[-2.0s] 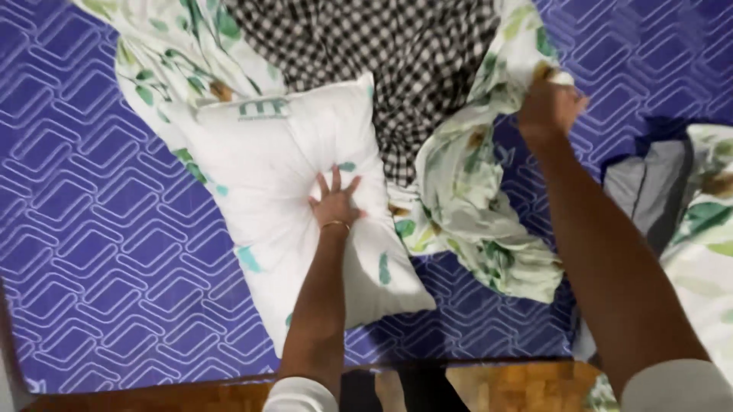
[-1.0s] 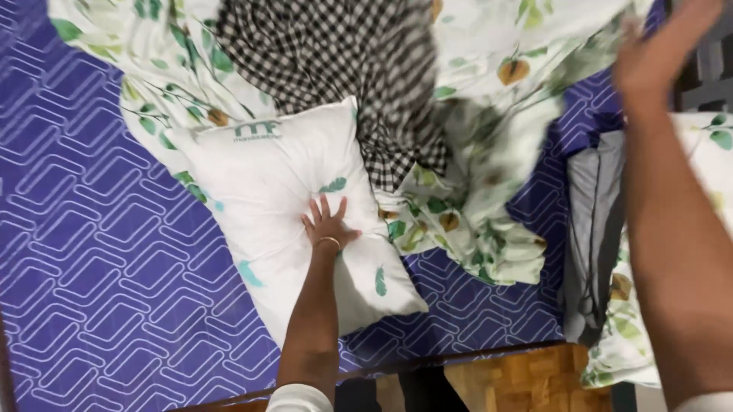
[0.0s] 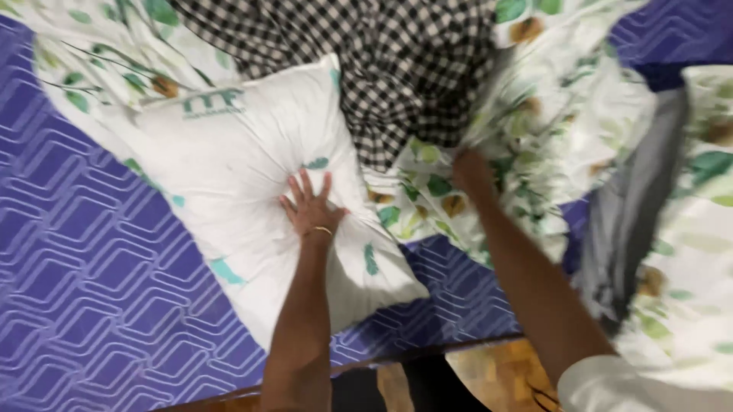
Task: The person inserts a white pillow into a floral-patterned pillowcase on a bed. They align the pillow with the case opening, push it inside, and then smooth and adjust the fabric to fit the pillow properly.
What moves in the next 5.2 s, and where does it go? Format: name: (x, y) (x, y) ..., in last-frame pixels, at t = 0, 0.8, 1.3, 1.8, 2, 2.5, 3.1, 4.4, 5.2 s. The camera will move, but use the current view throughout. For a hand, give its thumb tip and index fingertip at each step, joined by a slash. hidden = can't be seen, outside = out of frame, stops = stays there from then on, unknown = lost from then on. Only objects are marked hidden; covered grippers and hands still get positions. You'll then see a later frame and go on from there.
floral pillowcase: hidden hidden hidden (543, 149) (632, 86) outside (408, 346) (285, 316) (322, 132)
floral bed sheet: (533, 137) (531, 144) (570, 176) (547, 230) stops
left hand: (345, 212)/(330, 177) (352, 209)/(331, 173) (349, 211)/(329, 175) (346, 213)/(325, 177) (335, 222)/(327, 199) (352, 278)/(358, 272) (342, 331)/(317, 298) (105, 287)/(86, 277) (313, 252)/(301, 229)
right hand: (461, 161)/(465, 164) (518, 199)/(525, 193) (635, 174)/(645, 162) (558, 137)/(561, 126) (716, 44)/(715, 39) outside (486, 237)/(488, 197) (512, 193)/(488, 170) (424, 214)/(425, 201)

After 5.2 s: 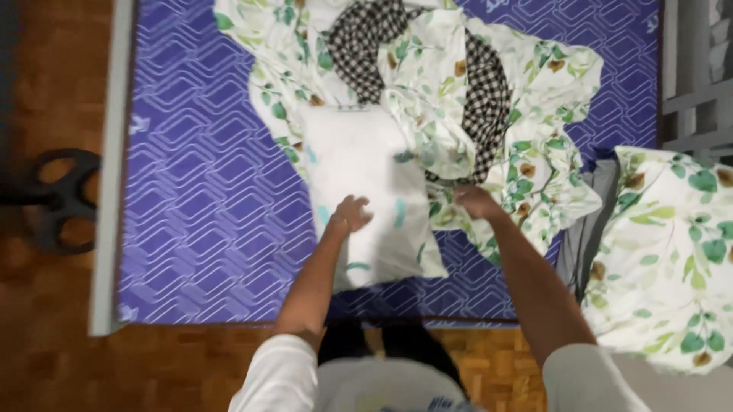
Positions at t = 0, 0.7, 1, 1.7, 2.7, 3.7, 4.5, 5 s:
white pillow with feather print: (369, 192) (383, 188) (391, 233) (383, 250) stops
floral pillowcase: (429, 97) (429, 97) (429, 97) (431, 94) (476, 77) (434, 147) (401, 162) (410, 205)
left hand: (371, 214)/(364, 199) (372, 210)/(342, 215) (368, 253)/(346, 252) (366, 172)/(363, 174) (407, 100)/(405, 86) (292, 100)/(291, 90) (245, 110)/(256, 102) (272, 125)/(275, 131)
right hand: (455, 201)/(455, 196) (428, 205)/(434, 201) (447, 246)/(449, 245) (482, 126)/(484, 118) (537, 170)/(545, 150) (543, 107)/(550, 92) (540, 102)/(546, 83) (537, 92)/(543, 81)

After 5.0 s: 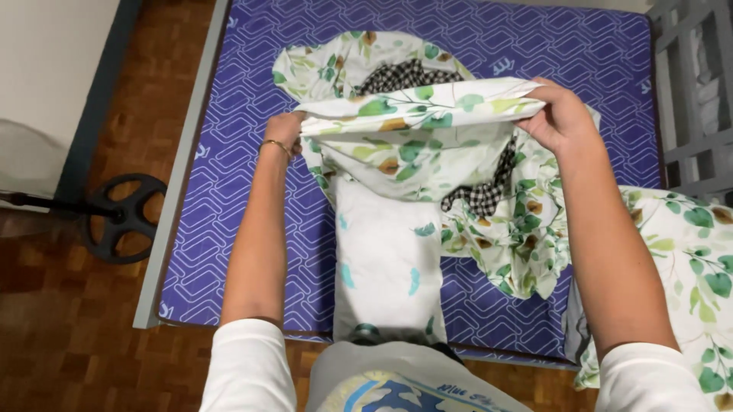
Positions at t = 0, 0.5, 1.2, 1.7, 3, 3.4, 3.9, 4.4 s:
floral pillowcase: (415, 137) (417, 128) (395, 92) (390, 147) (392, 174) (388, 182) stops
left hand: (304, 118)/(305, 126) (315, 77)/(319, 80) (304, 143)/(305, 131) (325, 181)/(325, 177) (399, 197)/(388, 193) (399, 202)/(394, 208) (399, 203)/(399, 206) (403, 207)/(402, 211)
right hand: (525, 91)/(529, 83) (517, 72)/(519, 69) (501, 114)/(501, 113) (458, 163)/(456, 159) (453, 195)/(454, 188) (449, 206)/(450, 197) (445, 200)/(445, 194) (449, 210)/(446, 206)

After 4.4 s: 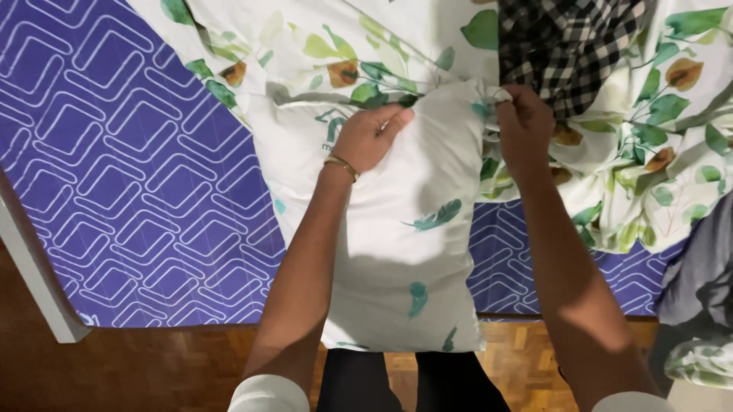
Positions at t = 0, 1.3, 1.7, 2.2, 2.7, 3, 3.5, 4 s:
white pillow with feather print: (389, 223) (385, 229) (380, 228) (380, 228) (371, 223) (378, 222) (400, 211) (404, 211)
floral pillowcase: (384, 46) (398, 61) (405, 74) (385, 73) (378, 69) (394, 63) (367, 45) (363, 54)
left hand: (407, 119)/(406, 119) (349, 128)/(349, 130) (359, 142)/(355, 143) (264, 103)/(257, 92) (268, 86)/(258, 68) (278, 100)/(272, 81) (326, 129)/(327, 127) (304, 120)/(291, 106)
right hand: (504, 103)/(498, 92) (484, 166)/(489, 157) (479, 177)/(481, 169) (478, 197)/(480, 190) (352, 135)/(354, 112) (317, 104)/(309, 83) (323, 93)/(312, 83) (330, 116)/(327, 109)

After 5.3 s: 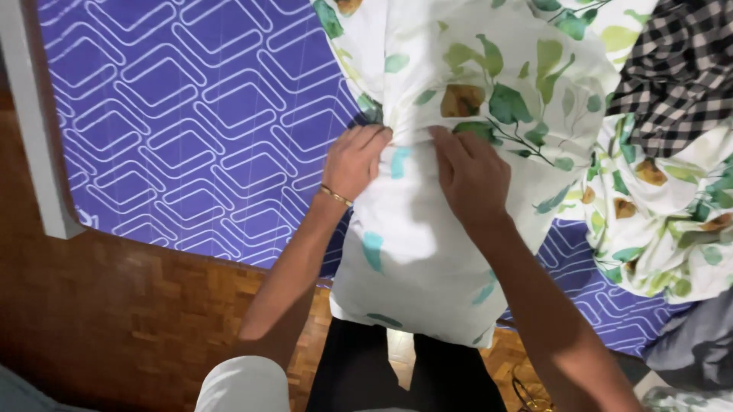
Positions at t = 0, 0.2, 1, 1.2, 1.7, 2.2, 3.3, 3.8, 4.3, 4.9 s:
white pillow with feather print: (429, 217) (431, 207) (443, 207) (440, 215) (439, 210) (438, 218) (435, 210) (450, 228) (515, 210) (462, 185)
floral pillowcase: (493, 80) (486, 72) (500, 84) (501, 92) (495, 89) (497, 104) (489, 100) (498, 108) (593, 58) (534, 59)
left hand: (380, 139)/(388, 128) (364, 129)/(368, 117) (382, 150)/(383, 136) (387, 169)/(377, 165) (365, 145)/(369, 136) (374, 170)/(367, 167) (372, 142)/(368, 126) (464, 294)/(419, 232) (490, 201)/(484, 185) (408, 153)/(382, 147)
right hand: (435, 143)/(431, 128) (461, 155)/(466, 143) (539, 190)/(531, 180) (518, 209)/(509, 199) (525, 199)/(513, 191) (558, 199)/(558, 184) (526, 217)/(537, 203) (552, 202)/(557, 188) (620, 189)/(661, 181) (543, 199)/(555, 184)

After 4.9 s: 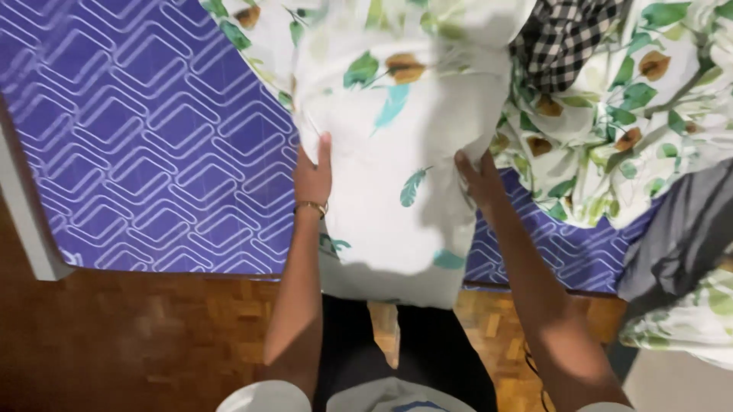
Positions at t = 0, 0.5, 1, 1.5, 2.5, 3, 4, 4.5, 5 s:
white pillow with feather print: (399, 160) (390, 154) (385, 148) (389, 152) (384, 170) (384, 176) (385, 174) (385, 180) (359, 146)
floral pillowcase: (412, 34) (395, 36) (398, 48) (407, 54) (405, 82) (399, 82) (404, 82) (393, 90) (352, 63)
left hand: (328, 132)/(314, 138) (320, 87)/(317, 76) (312, 68)/(309, 56) (317, 74)/(319, 62) (327, 121)/(327, 103) (315, 132)/(320, 107) (298, 142)/(298, 133) (297, 177)/(296, 163) (263, 145)/(251, 131)
right hand: (459, 151)/(475, 140) (481, 81)/(486, 71) (492, 117)/(492, 107) (492, 121)/(501, 104) (455, 165)/(471, 150) (464, 149)/(465, 145) (488, 155)/(483, 143) (477, 152)/(481, 133) (441, 135)/(444, 115)

